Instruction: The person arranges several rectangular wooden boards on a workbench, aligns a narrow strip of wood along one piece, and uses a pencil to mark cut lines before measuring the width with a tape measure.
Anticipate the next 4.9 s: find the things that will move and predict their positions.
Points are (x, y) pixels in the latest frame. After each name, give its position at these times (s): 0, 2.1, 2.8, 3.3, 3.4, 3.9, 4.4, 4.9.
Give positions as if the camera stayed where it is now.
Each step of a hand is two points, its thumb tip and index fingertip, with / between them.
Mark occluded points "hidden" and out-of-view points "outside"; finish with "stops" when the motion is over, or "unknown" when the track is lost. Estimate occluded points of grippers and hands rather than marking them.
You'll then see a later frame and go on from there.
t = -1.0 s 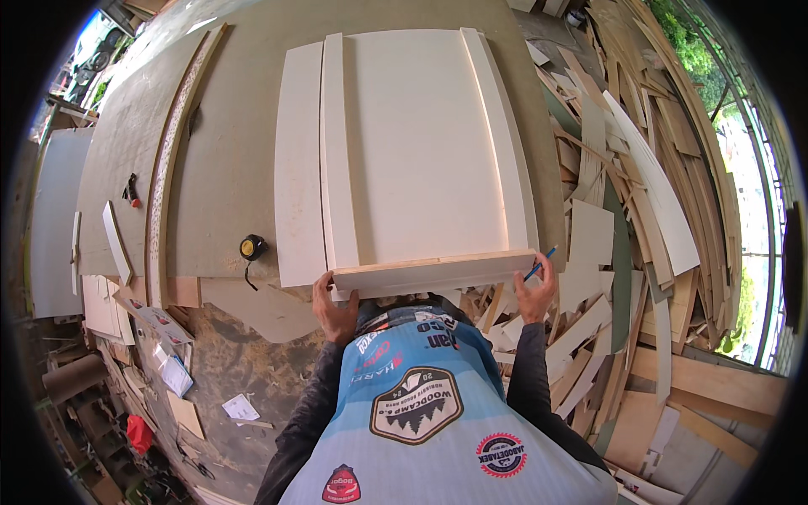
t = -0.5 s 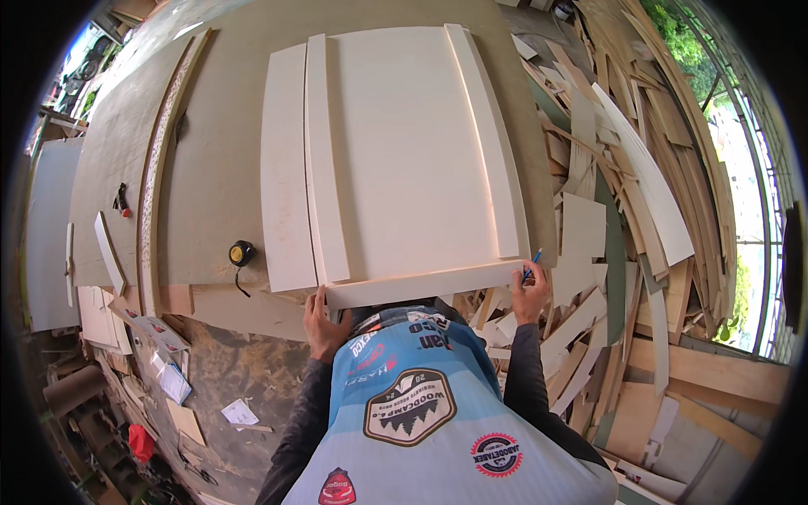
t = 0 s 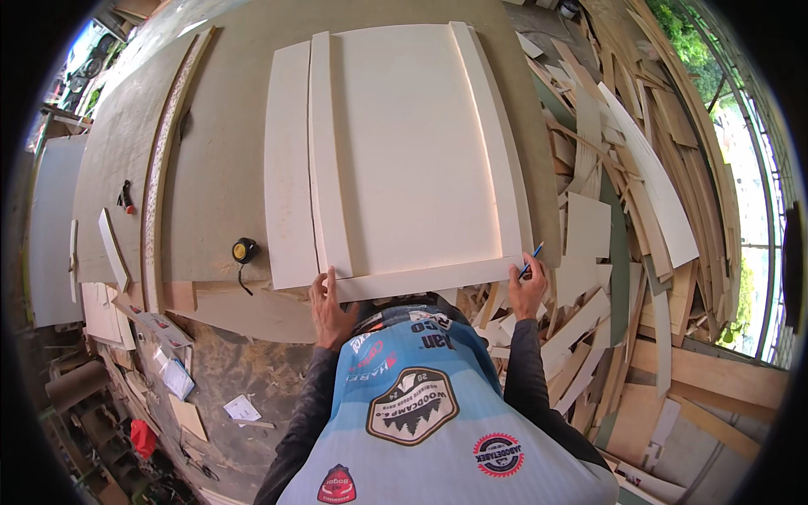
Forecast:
left hand: (354, 304)/(330, 266) (351, 266)/(321, 246) (356, 262)/(325, 247) (359, 262)/(327, 244) (356, 266)/(324, 247) (343, 303)/(330, 274) (345, 301)/(333, 274) (350, 304)/(332, 271)
right hand: (513, 267)/(524, 255) (499, 250)/(521, 244) (501, 249)/(521, 243) (506, 245)/(527, 238) (508, 244)/(527, 237) (460, 278)/(470, 250) (444, 291)/(446, 257) (444, 273)/(456, 246)

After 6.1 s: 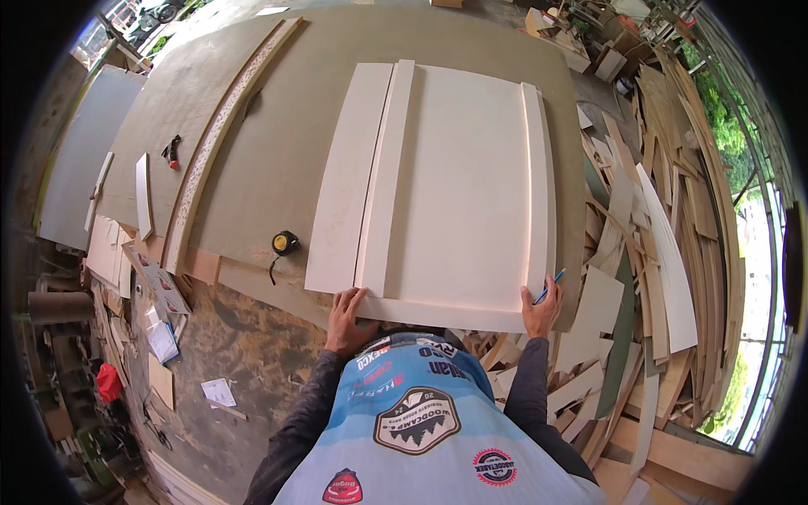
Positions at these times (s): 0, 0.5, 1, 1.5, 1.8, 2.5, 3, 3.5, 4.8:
long narrow white wooden strip: (539, 192) (538, 192) (539, 191) (538, 190) (547, 180) (315, 177) (493, 177) (523, 175) (482, 190)
wide white wooden plank: (348, 173) (348, 173) (348, 173) (348, 173) (348, 173) (348, 173) (354, 169) (348, 167) (151, 201)
left hand: (374, 322)/(366, 289) (375, 322)/(365, 290) (375, 322)/(366, 289) (376, 323)/(366, 291) (388, 321)/(386, 289) (252, 261)/(251, 252) (362, 209)/(337, 189) (334, 180)/(322, 191) (180, 196)/(181, 195)
right hand: (524, 288)/(548, 276) (522, 307)/(545, 298) (522, 300)/(545, 295) (524, 275)/(546, 271) (542, 274)/(563, 270) (366, 306)/(392, 294) (479, 305)/(501, 304) (502, 290)/(523, 289) (457, 308)/(482, 313)

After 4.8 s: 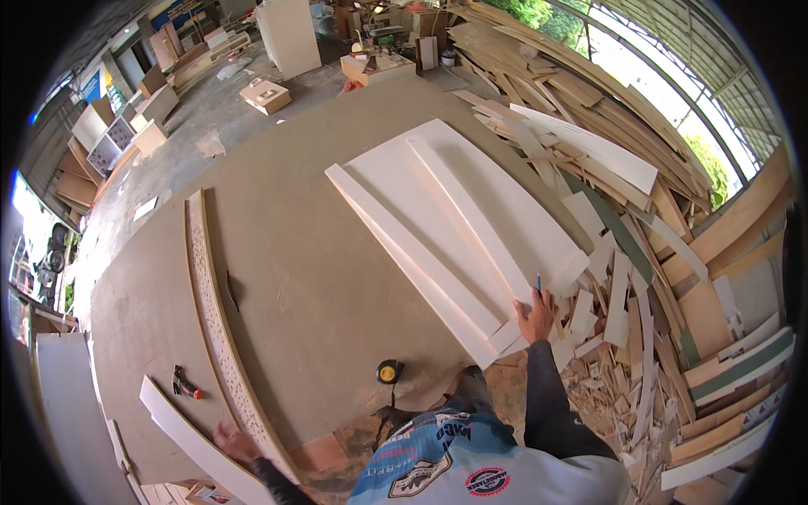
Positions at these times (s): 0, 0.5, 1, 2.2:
long narrow white wooden strip: (476, 215) (528, 197) (542, 180) (360, 305)
long narrow white wooden strip: (407, 244) (407, 244) (451, 184) (474, 179)
large white wooden panel: (462, 227) (462, 227) (502, 171) (520, 176)
left hand: (222, 424)/(221, 423) (404, 297)/(387, 299) (445, 229)/(429, 229) (363, 387)/(351, 382)
right hand: (517, 303)/(533, 290) (563, 296)/(573, 287) (583, 273)/(592, 262) (460, 276)/(447, 257)

